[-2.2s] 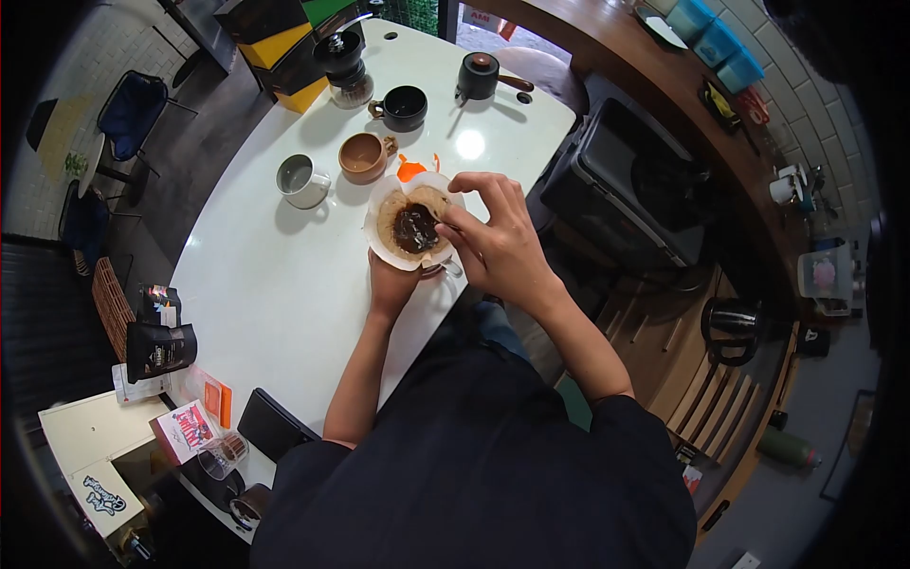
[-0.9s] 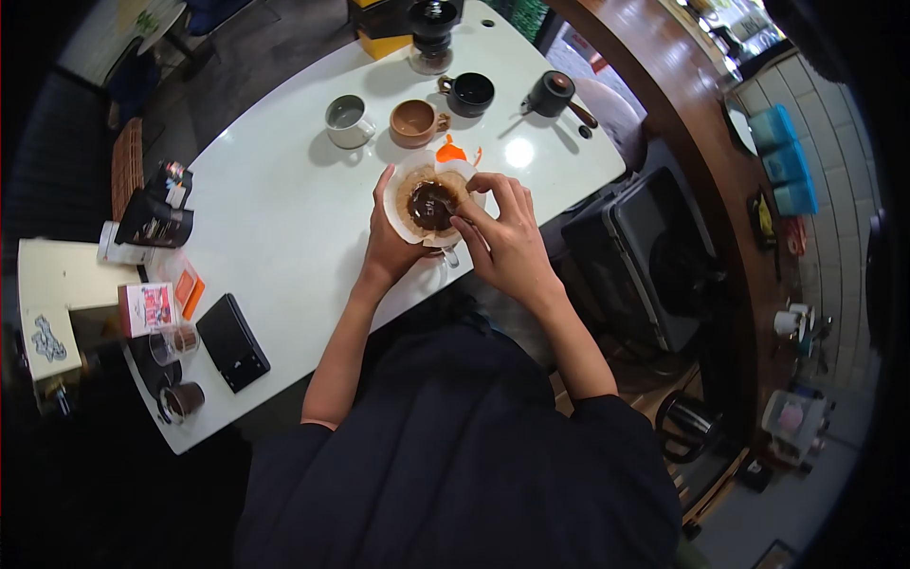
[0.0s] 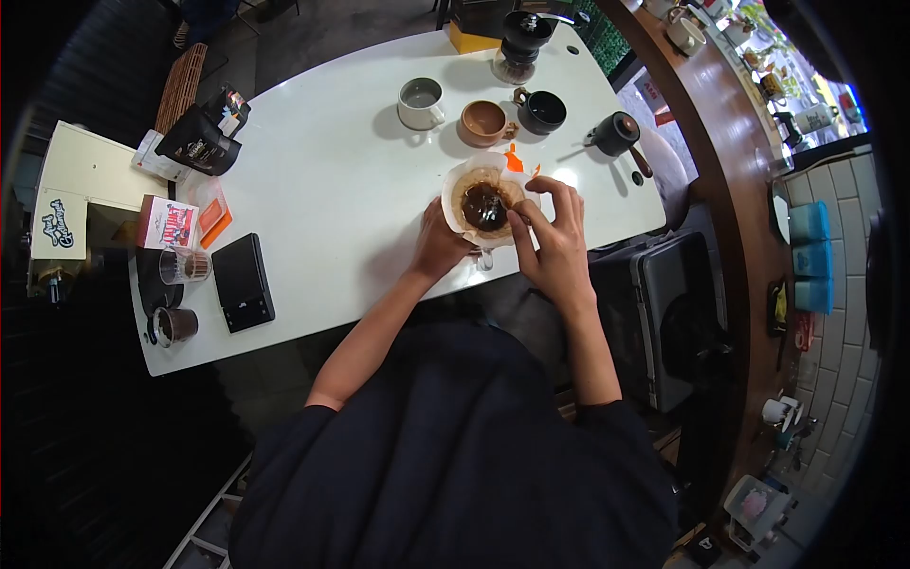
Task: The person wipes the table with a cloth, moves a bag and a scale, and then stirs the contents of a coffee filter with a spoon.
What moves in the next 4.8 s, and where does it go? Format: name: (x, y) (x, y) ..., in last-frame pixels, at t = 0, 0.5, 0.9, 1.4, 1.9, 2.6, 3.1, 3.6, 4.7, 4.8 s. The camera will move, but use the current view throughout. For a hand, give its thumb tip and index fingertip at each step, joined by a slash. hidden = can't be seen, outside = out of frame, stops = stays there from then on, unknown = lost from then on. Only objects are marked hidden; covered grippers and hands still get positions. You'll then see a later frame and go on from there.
small metal spoon: (499, 203) (499, 219) (500, 223) (514, 210) (493, 213) (505, 212) (506, 225) (494, 226) (491, 212) (493, 218)
right hand: (511, 220)/(516, 207) (518, 231)/(520, 219) (518, 233)/(523, 226) (522, 223)/(528, 213) (505, 226)/(513, 213) (518, 221)/(524, 205) (518, 242)/(519, 226) (511, 246)/(514, 228) (500, 242)/(505, 227) (504, 242)/(509, 226)

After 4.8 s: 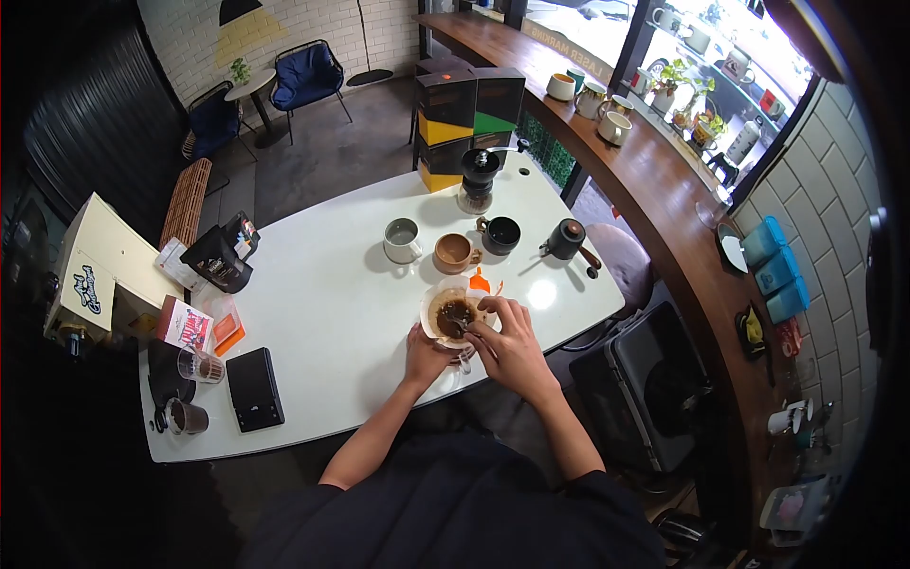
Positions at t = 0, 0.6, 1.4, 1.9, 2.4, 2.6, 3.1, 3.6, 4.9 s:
small metal spoon: (459, 324) (468, 318) (461, 323) (462, 314) (466, 323) (459, 321) (459, 328) (459, 321) (469, 304)
left hand: (467, 342)/(460, 324) (469, 341)/(461, 322) (469, 344)/(459, 321) (468, 344)/(459, 321) (463, 342)/(456, 317) (468, 341)/(459, 321) (467, 345)/(457, 321) (468, 349)/(457, 319) (462, 348)/(452, 299)
right hand: (470, 341)/(472, 329) (476, 329)/(479, 318) (466, 337)/(470, 327) (468, 331)/(473, 322) (471, 339)/(474, 328) (472, 337)/(474, 326) (468, 348)/(470, 334) (467, 350)/(468, 333) (475, 315)/(483, 303)

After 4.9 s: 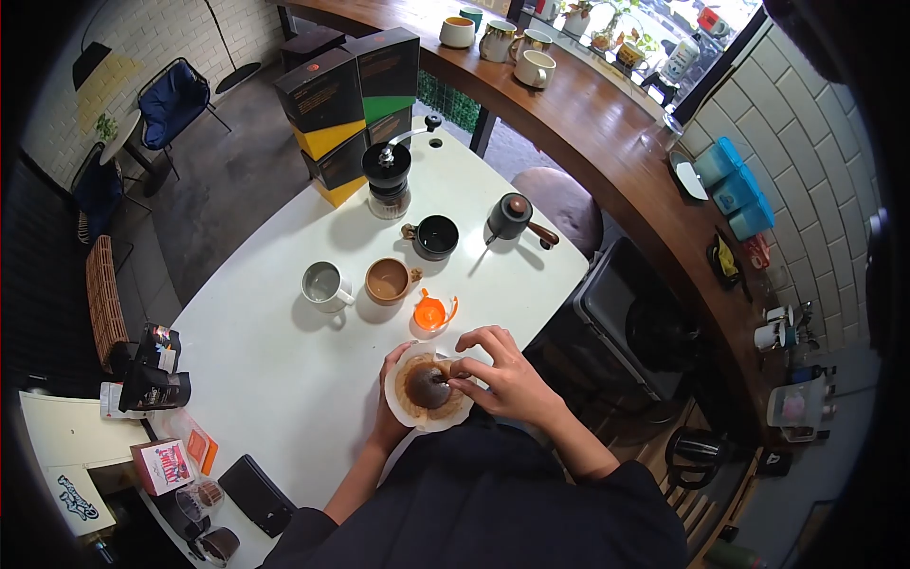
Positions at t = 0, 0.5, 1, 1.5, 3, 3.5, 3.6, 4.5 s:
small metal spoon: (441, 378) (438, 383) (435, 395) (440, 396) (439, 390) (443, 409) (443, 397) (444, 411)
left hand: (443, 400)/(411, 350) (444, 400)/(415, 353) (445, 401)/(417, 356) (444, 398)/(424, 360) (448, 394)/(419, 358) (447, 396)/(425, 364) stops
right hand: (452, 387)/(457, 373) (453, 400)/(459, 389) (447, 417)/(445, 403) (456, 417)/(456, 405) (458, 408)/(454, 397) (462, 414)/(461, 405) (458, 410)/(456, 402) (459, 418)/(463, 410)

